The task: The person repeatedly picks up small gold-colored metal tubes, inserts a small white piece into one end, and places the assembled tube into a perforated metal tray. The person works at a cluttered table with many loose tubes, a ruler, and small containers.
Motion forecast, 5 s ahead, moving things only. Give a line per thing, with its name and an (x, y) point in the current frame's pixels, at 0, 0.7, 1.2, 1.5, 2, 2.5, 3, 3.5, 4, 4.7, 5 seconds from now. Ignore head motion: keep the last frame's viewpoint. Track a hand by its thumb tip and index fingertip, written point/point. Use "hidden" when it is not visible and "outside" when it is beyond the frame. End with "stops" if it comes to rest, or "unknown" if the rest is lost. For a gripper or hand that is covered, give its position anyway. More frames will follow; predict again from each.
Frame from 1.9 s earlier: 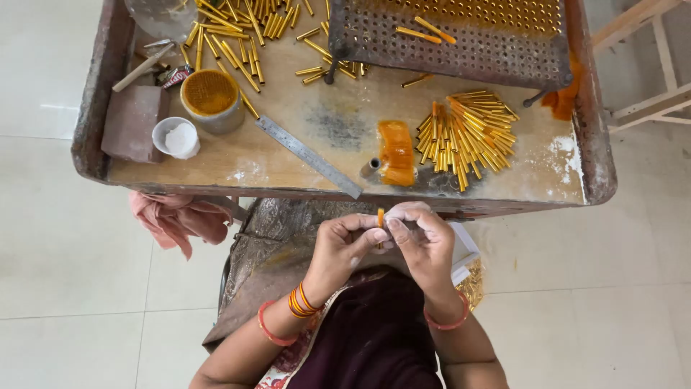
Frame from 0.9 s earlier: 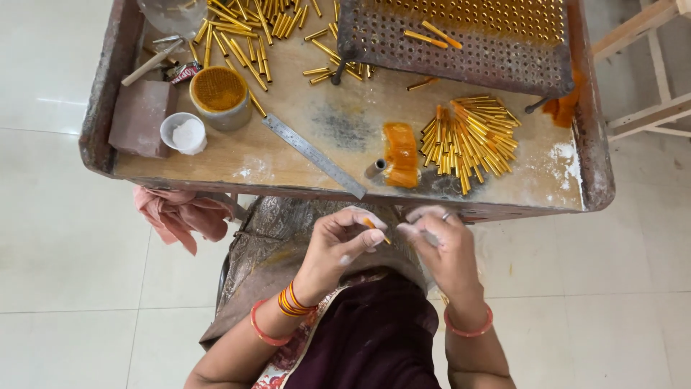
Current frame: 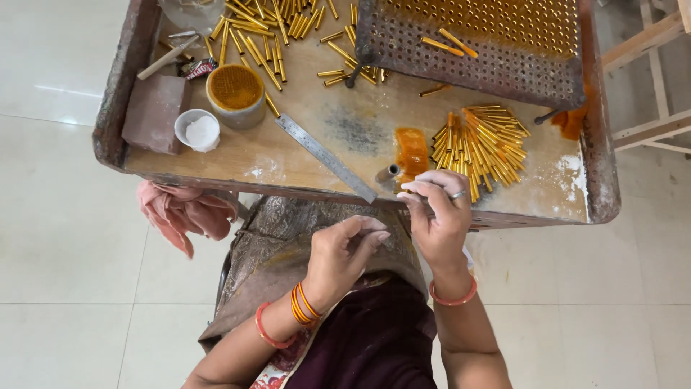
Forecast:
gold tube with orange bristles: (408, 193) (415, 195) (411, 203) (417, 181) hidden hidden hidden hidden hidden hidden hidden
gold metal tube: hidden hidden hidden hidden hidden hidden (348, 95) (365, 143) (356, 140) (343, 136) (343, 136)
gold metal tube: hidden hidden hidden hidden hidden hidden hidden hidden (313, 133) (327, 129) (327, 129)
small dark metal cylinder: (388, 173) (388, 173) (388, 173) (388, 173) (388, 173) (399, 167) (398, 183) (400, 179) (398, 177) stops
left hand: (382, 235)/(380, 227) (406, 269)/(399, 260) (389, 230)/(387, 226) (394, 278)/(388, 273) (354, 168)/(352, 138) (336, 96)/(334, 99) (334, 110)/(337, 87) (359, 150)/(372, 114) (362, 163)/(360, 157) (376, 240)/(402, 250) (388, 222)/(414, 238)
right hand: (396, 191)/(404, 183) (425, 197)/(434, 189) (420, 201)/(425, 191) (422, 181)/(430, 171) (385, 179)/(409, 146) (386, 169)/(402, 157) (387, 184)/(400, 170) (384, 183)/(397, 169) (383, 185)/(396, 170) (387, 186)/(401, 159) (423, 187)/(429, 177)

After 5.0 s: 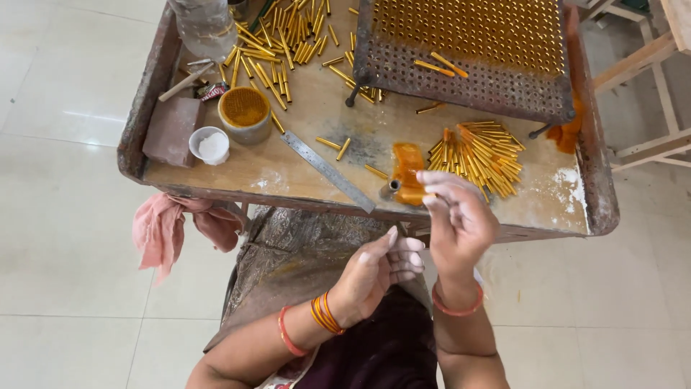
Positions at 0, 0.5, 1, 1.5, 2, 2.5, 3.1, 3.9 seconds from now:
gold tube with orange bristles: hidden (436, 239) (426, 244) (389, 242) (387, 243) (381, 225) (378, 215) (385, 214)
left hand: (392, 231)/(418, 247) (403, 250)/(401, 227) (406, 258)/(404, 238) (377, 243)/(378, 226) (373, 234)/(375, 226) (359, 224)/(344, 191) (358, 222)/(344, 195) (357, 215)/(342, 186)
right hand: (423, 195)/(428, 186) (454, 240)/(451, 230) (449, 246)/(452, 241) (393, 252)/(400, 236) (388, 255)/(389, 235) (385, 233)/(385, 219) (384, 229)/(384, 212) (394, 228)/(397, 213)

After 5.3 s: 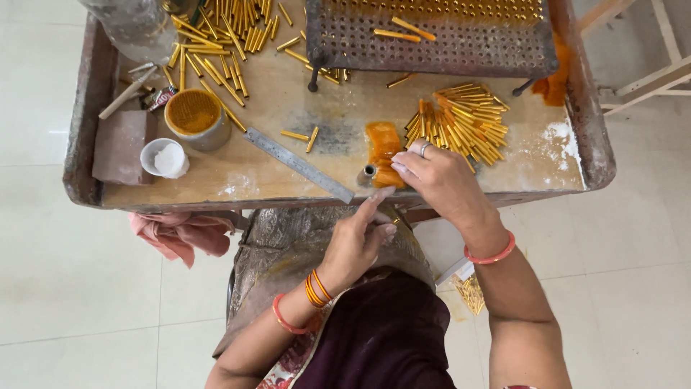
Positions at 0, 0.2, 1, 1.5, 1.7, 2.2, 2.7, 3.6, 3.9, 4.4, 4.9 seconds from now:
gold metal tube: (394, 221) (393, 220) (356, 196) (368, 228) (372, 244) (366, 229) (373, 227) (380, 200) (382, 198) (410, 222) (359, 231)
small tuft of orange bristles: hidden hidden (379, 219) (377, 238) (387, 244) (396, 222) (388, 226) hidden hidden hidden hidden
left hand: (388, 230)/(390, 189) (388, 230)/(387, 188) (362, 232)/(355, 200) (364, 221)/(371, 224) (370, 228)/(378, 228) (356, 234)/(357, 226) (354, 232)/(353, 223) (345, 232)/(334, 215) (337, 229)/(337, 219) (380, 240)/(378, 237) (358, 228)/(368, 228)
right hand: (396, 169)/(398, 160) (394, 169)/(398, 161) (386, 231)/(390, 221) (365, 252)/(375, 226) (380, 232)/(382, 226) (395, 221)/(394, 218) (378, 225)/(379, 219) (378, 199)/(381, 191) (378, 198)/(384, 192) (430, 215)/(423, 211) (385, 216)/(393, 214)

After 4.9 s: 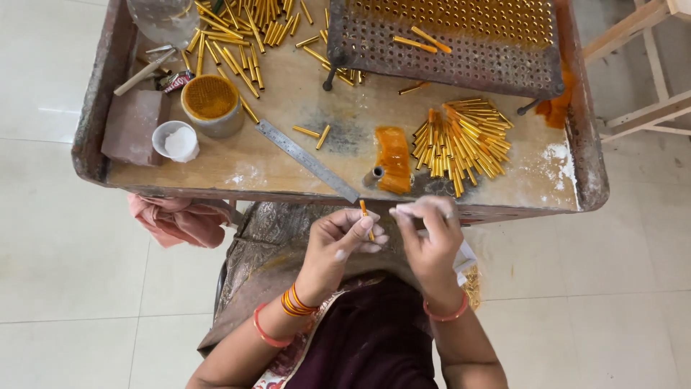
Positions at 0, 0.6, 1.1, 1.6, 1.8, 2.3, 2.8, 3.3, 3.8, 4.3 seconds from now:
gold metal tube: (367, 223) (389, 222) (394, 232) (378, 239) (373, 240) (382, 228) (398, 193) (412, 225) (397, 221) (399, 188)
left hand: (367, 220)/(376, 221) (386, 232)/(393, 226) (392, 245)/(396, 229) (381, 240)/(389, 228) (372, 239)/(376, 234) (373, 235)/(374, 224) (355, 228)/(360, 217) (394, 236)/(391, 233) (383, 230)/(379, 223) (330, 169)/(327, 157)
right hand: (395, 209)/(404, 208) (397, 226)/(397, 221) (401, 221)/(404, 222) (414, 205)/(415, 208) (402, 190)/(401, 187) (385, 232)/(391, 222) (392, 192)/(400, 187) (424, 220)/(421, 216) (403, 218)/(402, 216) (391, 188)/(399, 181)

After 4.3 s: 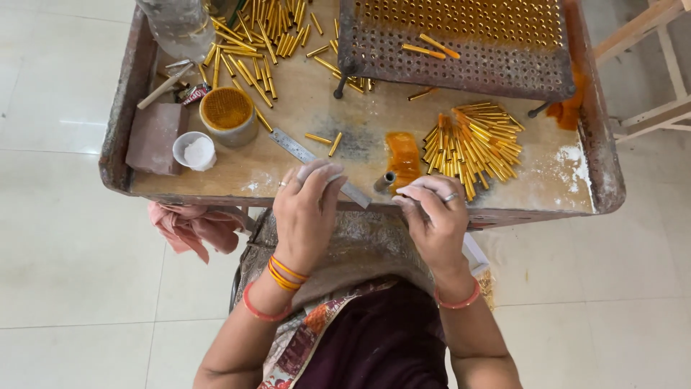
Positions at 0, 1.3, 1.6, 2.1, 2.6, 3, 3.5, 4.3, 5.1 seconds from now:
gold metal tube: (405, 196) hidden hidden hidden hidden hidden (443, 234) (393, 231) (392, 248)
gold metal tube: (335, 144) (359, 143) (359, 144) (359, 152) stops
left hand: (337, 178)/(334, 166) (365, 150)/(367, 124) (367, 144)/(366, 118) (356, 137)/(367, 123) (366, 222)/(388, 230) (392, 229)/(416, 237) (410, 231)/(419, 213) (396, 241)/(399, 234) (381, 237)/(380, 239)
right hand: (397, 196)/(405, 189) (380, 181)/(393, 164) (378, 182)/(391, 166) (382, 185)/(397, 170) (383, 193)/(398, 175) (403, 176)/(412, 164) (459, 232)/(458, 225) (404, 250)/(412, 242) (392, 258)/(388, 238)

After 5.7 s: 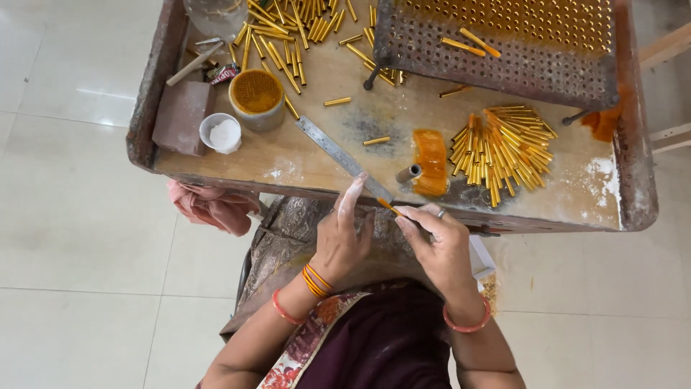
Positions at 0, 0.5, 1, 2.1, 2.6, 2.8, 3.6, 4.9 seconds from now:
gold metal tube: (394, 211) (391, 206) (391, 205) (411, 228) (524, 180) hidden hidden hidden
gold metal tube: (377, 140) (377, 140) (377, 140) (377, 140) (389, 137) (390, 135) hidden (424, 228)
left hand: (371, 213)/(354, 179) (370, 209)/(352, 183) (371, 209)/(352, 180) (383, 205)/(392, 201) (391, 144)/(393, 128) (387, 143)/(389, 137) (386, 116)/(388, 106) (420, 235)/(427, 202)
right hand: (399, 220)/(399, 205) (397, 220)/(397, 204) (397, 218)/(397, 204) (415, 241)/(412, 223) (502, 169)/(512, 160) (460, 175)/(464, 165) (446, 168)/(449, 160) (447, 170)/(452, 161)

